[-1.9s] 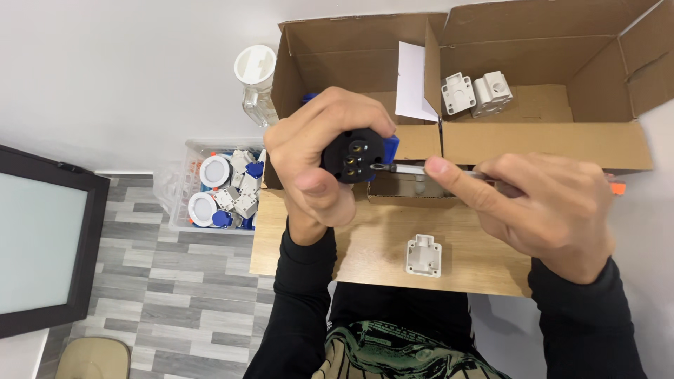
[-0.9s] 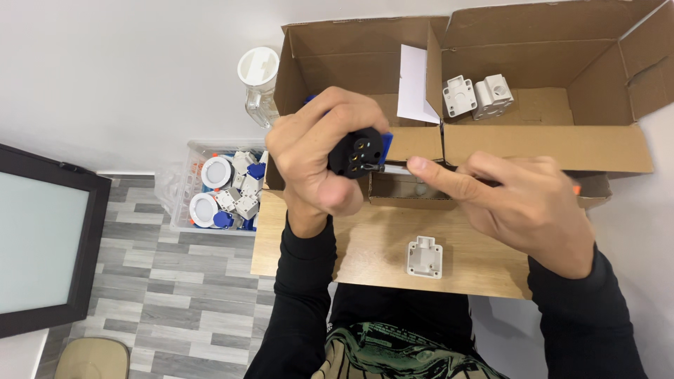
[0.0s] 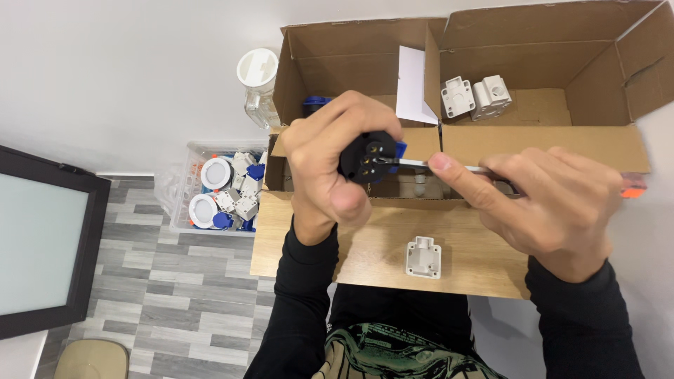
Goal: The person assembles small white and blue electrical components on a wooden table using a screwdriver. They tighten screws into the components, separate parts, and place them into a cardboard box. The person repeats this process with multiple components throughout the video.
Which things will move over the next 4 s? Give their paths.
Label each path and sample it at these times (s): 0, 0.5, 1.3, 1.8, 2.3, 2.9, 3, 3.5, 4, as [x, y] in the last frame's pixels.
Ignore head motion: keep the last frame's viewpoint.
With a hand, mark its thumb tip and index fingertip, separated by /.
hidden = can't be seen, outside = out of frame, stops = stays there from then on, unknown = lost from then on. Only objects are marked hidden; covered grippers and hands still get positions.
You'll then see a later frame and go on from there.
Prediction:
blue and black socket with flip lid: [371, 157] [354, 148] [422, 128] [460, 127] [459, 140] [456, 154] [455, 153] [451, 168] [454, 164]
orange-handled screwdriver: [505, 175] [458, 181] [553, 146] [532, 163] [521, 172] [601, 134] [601, 122] [546, 184] [521, 199]
left hand: [348, 200]/[395, 142] [339, 179]/[375, 136] [448, 153]/[436, 89] [440, 101]/[489, 80] [444, 107]/[482, 101] [433, 105]/[464, 149] [436, 108]/[462, 145] [423, 119]/[461, 145] [439, 148]/[469, 132]
right hand: [512, 150]/[435, 160] [420, 181]/[403, 153] [504, 120]/[514, 98] [448, 169]/[500, 97] [444, 172]/[486, 116] [571, 119]/[543, 170] [571, 109]/[530, 159] [455, 218]/[493, 149] [436, 184]/[486, 152]

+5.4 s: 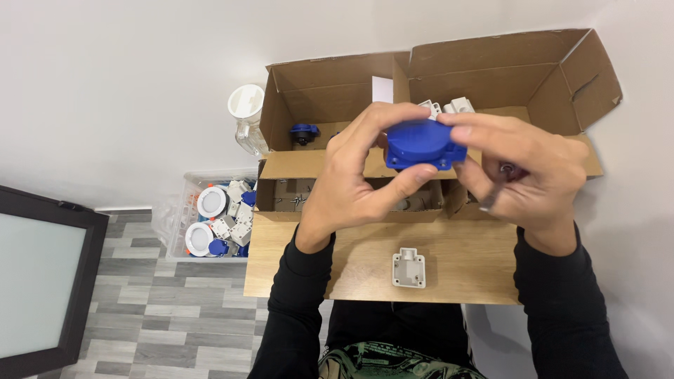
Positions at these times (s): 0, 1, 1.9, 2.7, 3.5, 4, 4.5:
blue and black socket with flip lid: [423, 144] [426, 135] [426, 143] [418, 148] [402, 139] [305, 105] [299, 129]
orange-handled screwdriver: [505, 174] [513, 174] [506, 167] [498, 172] [486, 167] [427, 239] [425, 252]
left hand: [429, 167]/[425, 115] [435, 173]/[419, 92] [422, 158]/[428, 127] [421, 158]/[415, 118] [407, 160]/[411, 106] [326, 116]/[314, 81] [285, 138]/[305, 118]
right hand: [455, 150]/[461, 132] [460, 146]/[474, 124] [460, 146]/[462, 111] [452, 149]/[451, 130] [433, 154]/[442, 122] [393, 271]/[385, 239] [414, 289]/[399, 254]

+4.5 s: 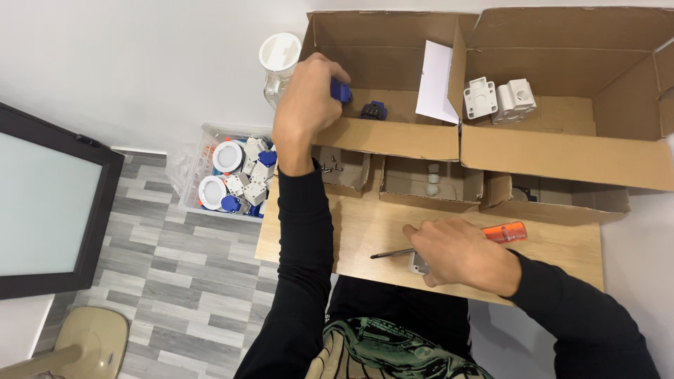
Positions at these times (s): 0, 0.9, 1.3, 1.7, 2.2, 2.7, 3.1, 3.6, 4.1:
blue and black socket with flip lid: [339, 92] [346, 108] stops
orange-handled screwdriver: [451, 243] [568, 189] [586, 196] [585, 198] [585, 201] [587, 203] [593, 201] [594, 202] [589, 191]
white plastic socket housing: [423, 263] [503, 163] [514, 164] [509, 164] [509, 169] [514, 167] [509, 165] [512, 169] [510, 176]
left hand: [321, 100]/[345, 79] [495, 171]/[521, 109] [480, 180]/[527, 104] [475, 191]/[535, 103] [474, 210]/[531, 111] [478, 229]/[507, 70] [483, 231]/[495, 107] [504, 210]/[510, 109] [516, 190]/[525, 145]
right hand: [432, 278]/[422, 241] [490, 195]/[532, 129] [483, 203]/[565, 125] [482, 206]/[559, 130] [486, 213]/[545, 147] [487, 214]/[544, 153] [508, 208]/[550, 143] [519, 201]/[554, 141] [530, 193]/[556, 115]

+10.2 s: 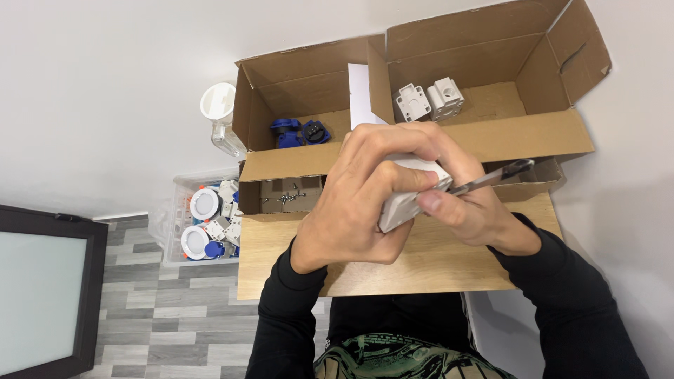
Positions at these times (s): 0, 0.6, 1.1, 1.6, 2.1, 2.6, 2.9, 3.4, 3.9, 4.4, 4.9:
orange-handled screwdriver: [459, 191] [456, 192] [453, 190] [453, 190] [453, 187] [453, 187] [446, 180] [458, 196] [457, 195] [455, 190] [455, 189]
white plastic socket housing: [412, 193] [411, 193] [410, 192] [409, 192] [408, 190] [409, 189] [403, 183] [386, 185] stops
left hand: [414, 186]/[425, 183] [418, 187]/[424, 181] [415, 186]/[425, 179] [414, 186]/[424, 179] [415, 187]/[422, 177] [413, 187]/[423, 175] [411, 193]/[415, 167] [397, 194]/[389, 159] [402, 194]/[392, 163] [399, 190]/[394, 164] [397, 189]/[393, 162]
right hand: [420, 195]/[392, 145] [417, 194]/[394, 151] [413, 195]/[394, 153] [411, 193]/[385, 145] [413, 192]/[389, 149] [411, 193]/[394, 157] [414, 194]/[388, 145] [409, 208]/[384, 120] [401, 209]/[388, 125] stops

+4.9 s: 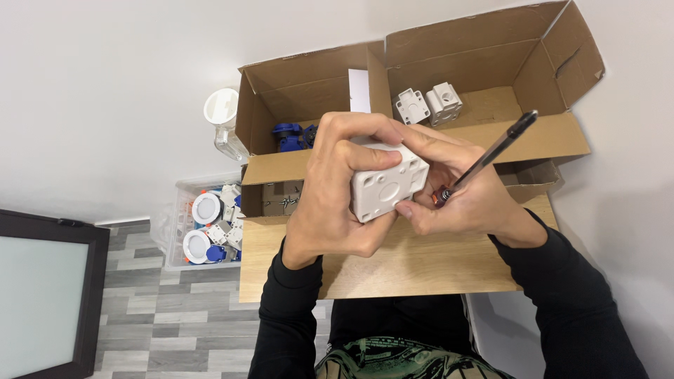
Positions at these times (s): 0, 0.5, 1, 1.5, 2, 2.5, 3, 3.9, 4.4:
orange-handled screwdriver: [453, 189] [452, 188] [452, 187] [451, 185] [449, 186] [448, 184] [498, 155] [505, 105] [481, 94]
white plastic socket housing: [388, 183] [387, 181] [387, 181] [387, 179] [385, 178] [385, 177] [385, 167] [425, 105] [450, 104]
left hand: [396, 188]/[392, 162] [396, 187]/[392, 160] [397, 188]/[392, 160] [399, 188]/[391, 157] [397, 188]/[390, 156] [397, 186]/[389, 156] [392, 185]/[388, 141] [421, 127]/[406, 77] [385, 123]/[367, 86]
right hand: [396, 208]/[385, 128] [395, 208]/[383, 127] [397, 202]/[383, 125] [395, 202]/[382, 124] [395, 201]/[379, 123] [394, 202]/[378, 126] [439, 156]/[413, 122] [445, 110]/[441, 79] [474, 97]/[460, 83]

